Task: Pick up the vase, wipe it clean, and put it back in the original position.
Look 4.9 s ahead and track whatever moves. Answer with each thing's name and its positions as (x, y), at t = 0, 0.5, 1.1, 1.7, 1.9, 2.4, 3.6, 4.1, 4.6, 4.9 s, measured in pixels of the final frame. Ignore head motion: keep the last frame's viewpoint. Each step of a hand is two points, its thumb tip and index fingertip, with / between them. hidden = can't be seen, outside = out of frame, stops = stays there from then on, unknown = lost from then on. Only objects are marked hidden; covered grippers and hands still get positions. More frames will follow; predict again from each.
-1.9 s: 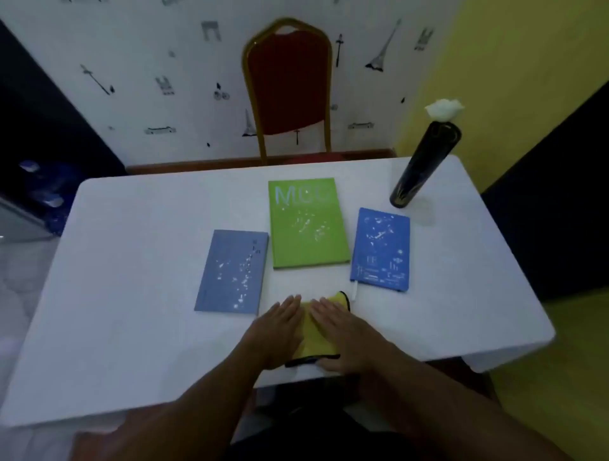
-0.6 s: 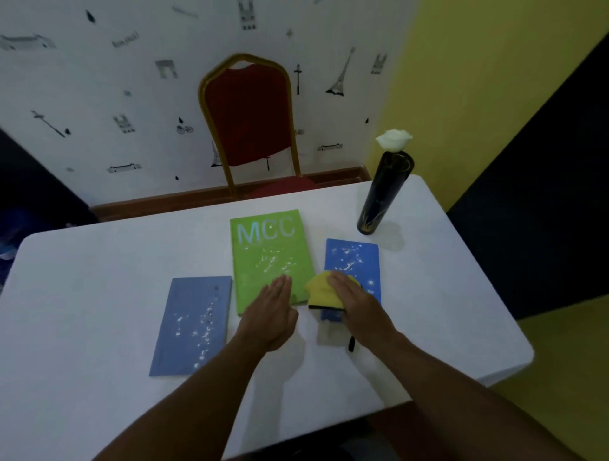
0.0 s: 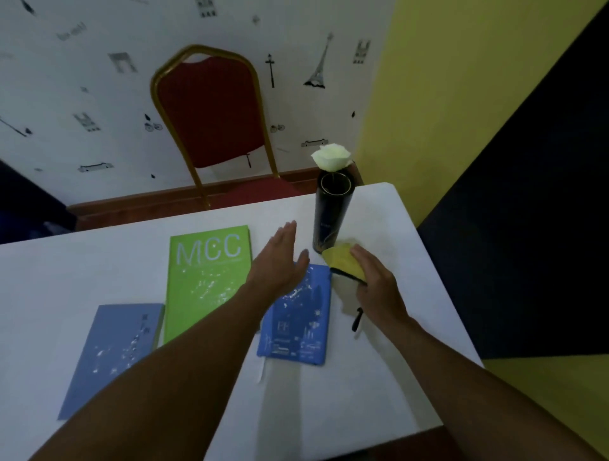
black vase with white rose: (331, 211) (331, 209) (311, 225) (305, 235) (306, 236) (309, 237) (320, 241) (320, 241) (319, 218) (313, 227)
yellow cloth with black trim: (344, 260) (363, 257) (314, 248) (312, 287) (314, 281) (324, 275) (334, 200) (332, 202) (329, 254) (326, 260)
left hand: (305, 250)/(290, 220) (353, 199)/(329, 172) (318, 178)/(303, 181) (310, 182)/(295, 181) (312, 188)/(299, 186) (309, 182)/(308, 183) (318, 187)/(320, 186) (320, 187)/(322, 184) (318, 173)/(315, 171) (323, 177)/(310, 177)
right hand: (371, 284)/(356, 249) (386, 279)/(376, 246) (335, 272)/(321, 230) (326, 300)/(302, 281) (335, 293)/(319, 257) (329, 286)/(335, 249) (335, 228)/(343, 184) (334, 233)/(342, 187) (307, 280)/(347, 232) (325, 276)/(337, 236)

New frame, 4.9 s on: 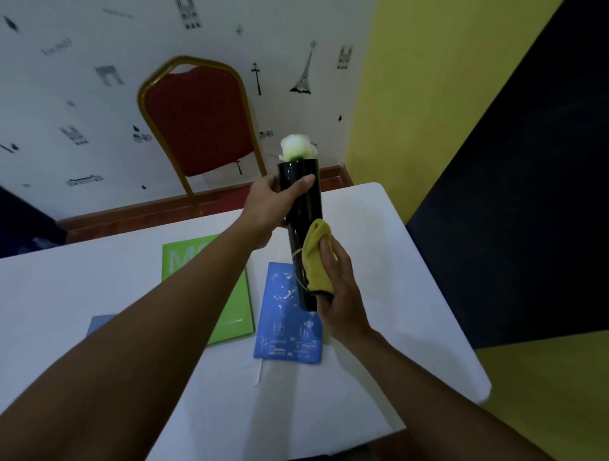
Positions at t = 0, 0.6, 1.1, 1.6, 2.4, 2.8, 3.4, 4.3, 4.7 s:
black vase with white rose: (304, 228) (309, 218) (303, 209) (298, 210) (316, 229) (308, 227) (314, 201) (348, 215) (375, 204)
yellow cloth with black trim: (317, 259) (328, 256) (317, 249) (320, 244) (324, 181) (323, 229) (335, 247) (361, 242) (391, 276)
left hand: (310, 178)/(297, 179) (300, 175)/(298, 168) (316, 170)/(287, 172) (297, 173)/(297, 167) (310, 174)/(310, 170) (307, 176)/(306, 167) (304, 158)/(308, 159) (360, 190)/(345, 188) (389, 186)/(359, 181)
right hand: (316, 274)/(326, 234) (313, 276)/(338, 234) (313, 260)/(323, 229) (317, 265)/(329, 223) (324, 206)/(337, 159) (329, 245)/(333, 204) (312, 266)/(346, 227) (342, 256)/(377, 220) (400, 288)/(398, 256)

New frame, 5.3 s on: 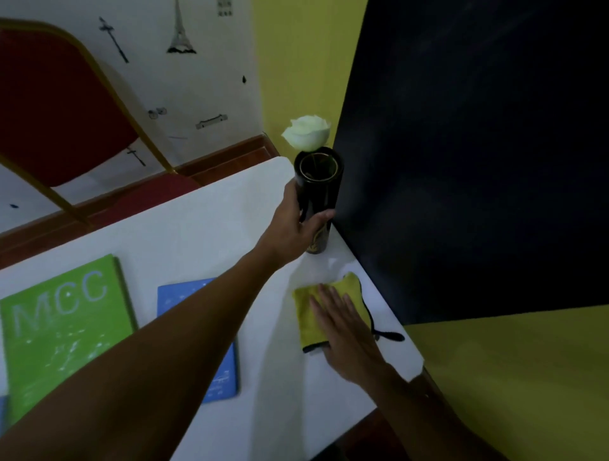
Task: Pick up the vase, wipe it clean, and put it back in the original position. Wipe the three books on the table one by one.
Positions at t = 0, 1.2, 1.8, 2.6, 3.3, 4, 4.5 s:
yellow cloth with black trim: (330, 312) (332, 304) (329, 303) (221, 331) (194, 348) (212, 296) (210, 319)
left hand: (333, 207)/(307, 177) (327, 238)/(312, 218) (269, 272)/(266, 244) (158, 439)/(162, 399) (157, 445)/(157, 404) stops
right hand: (322, 342)/(313, 294) (317, 329)/(316, 289) (317, 327)/(312, 288) (218, 345)/(230, 320) (157, 376)/(176, 329) (193, 312)/(187, 284) (188, 340)/(188, 305)

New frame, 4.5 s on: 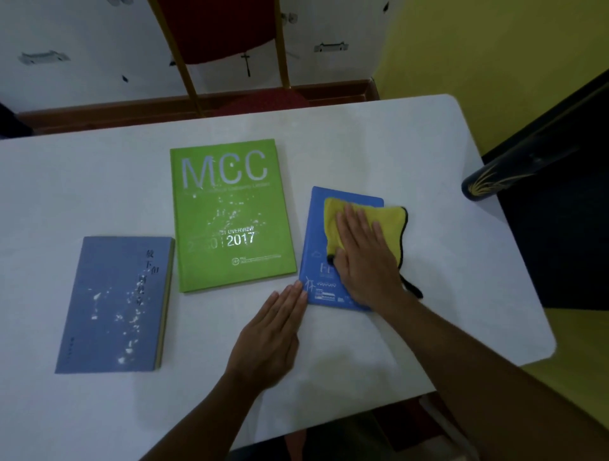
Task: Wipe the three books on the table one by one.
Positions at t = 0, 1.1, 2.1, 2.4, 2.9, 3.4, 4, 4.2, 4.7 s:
yellow cloth with black trim: (365, 234) (346, 262) (375, 233) (337, 241) (365, 209) (359, 274) (284, 218) (241, 207) (263, 164)
left hand: (292, 331)/(301, 293) (291, 331)/(298, 297) (292, 331)/(298, 294) (290, 331)/(297, 295) (290, 330)/(297, 294) (254, 331)/(266, 295) (210, 317)/(197, 280) (211, 318)/(195, 284) (212, 319)/(198, 285)
right hand: (340, 246)/(342, 214) (318, 278)/(321, 240) (357, 251)/(349, 227) (314, 258)/(306, 231) (338, 220)/(333, 198) (354, 279)/(348, 286) (253, 202)/(262, 192) (200, 207)/(207, 181) (235, 161)/(238, 141)

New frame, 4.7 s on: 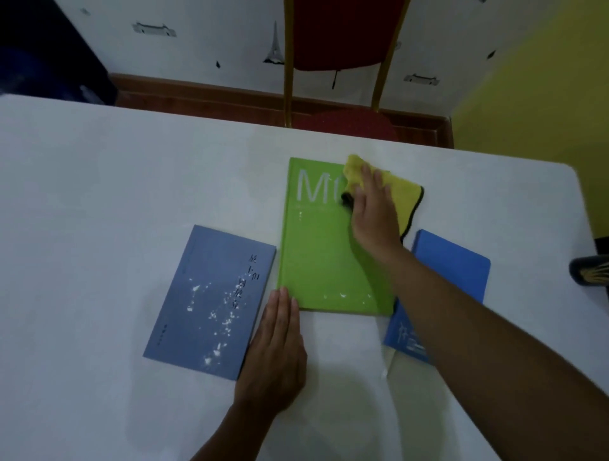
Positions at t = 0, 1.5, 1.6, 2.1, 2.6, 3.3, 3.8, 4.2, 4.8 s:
yellow cloth with black trim: (383, 195) (381, 227) (359, 248) (355, 183) (381, 212) (403, 267) (365, 272) (331, 258) (315, 241)
left hand: (296, 339)/(288, 300) (295, 339)/(287, 300) (295, 339)/(287, 300) (297, 340)/(290, 300) (295, 339)/(289, 299) (296, 340)/(276, 302) stops
right hand: (357, 186)/(361, 165) (341, 230)/(348, 197) (325, 263)/(325, 227) (318, 183)/(327, 152) (346, 218)/(348, 187) (375, 274)/(367, 247) (338, 292)/(329, 260) (301, 286)/(291, 253) (285, 265)/(277, 233)

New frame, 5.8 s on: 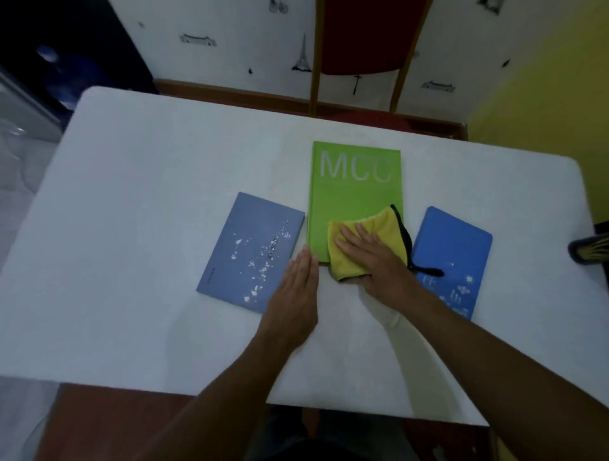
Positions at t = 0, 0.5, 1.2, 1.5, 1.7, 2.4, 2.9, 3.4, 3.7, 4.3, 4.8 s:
yellow cloth with black trim: (367, 244) (315, 234) (269, 232) (266, 273) (273, 239) (255, 275) (257, 234) (266, 199) (252, 240) (255, 240) (264, 227)
left hand: (300, 292)/(307, 254) (206, 295)/(198, 266) (208, 294)/(199, 266) (207, 293)/(198, 267) (208, 293)/(198, 266) (207, 293)/(198, 265) (209, 281)/(201, 253) (217, 275)/(205, 247) stops
right hand: (347, 276)/(338, 237) (315, 248)/(308, 217) (244, 254)/(242, 227) (252, 299)/(236, 272) (256, 259)/(247, 237) (244, 300)/(233, 268) (288, 253)/(267, 228) (241, 224)/(239, 194) (233, 270)/(223, 238) (232, 269)/(227, 231) (244, 252)/(243, 216)

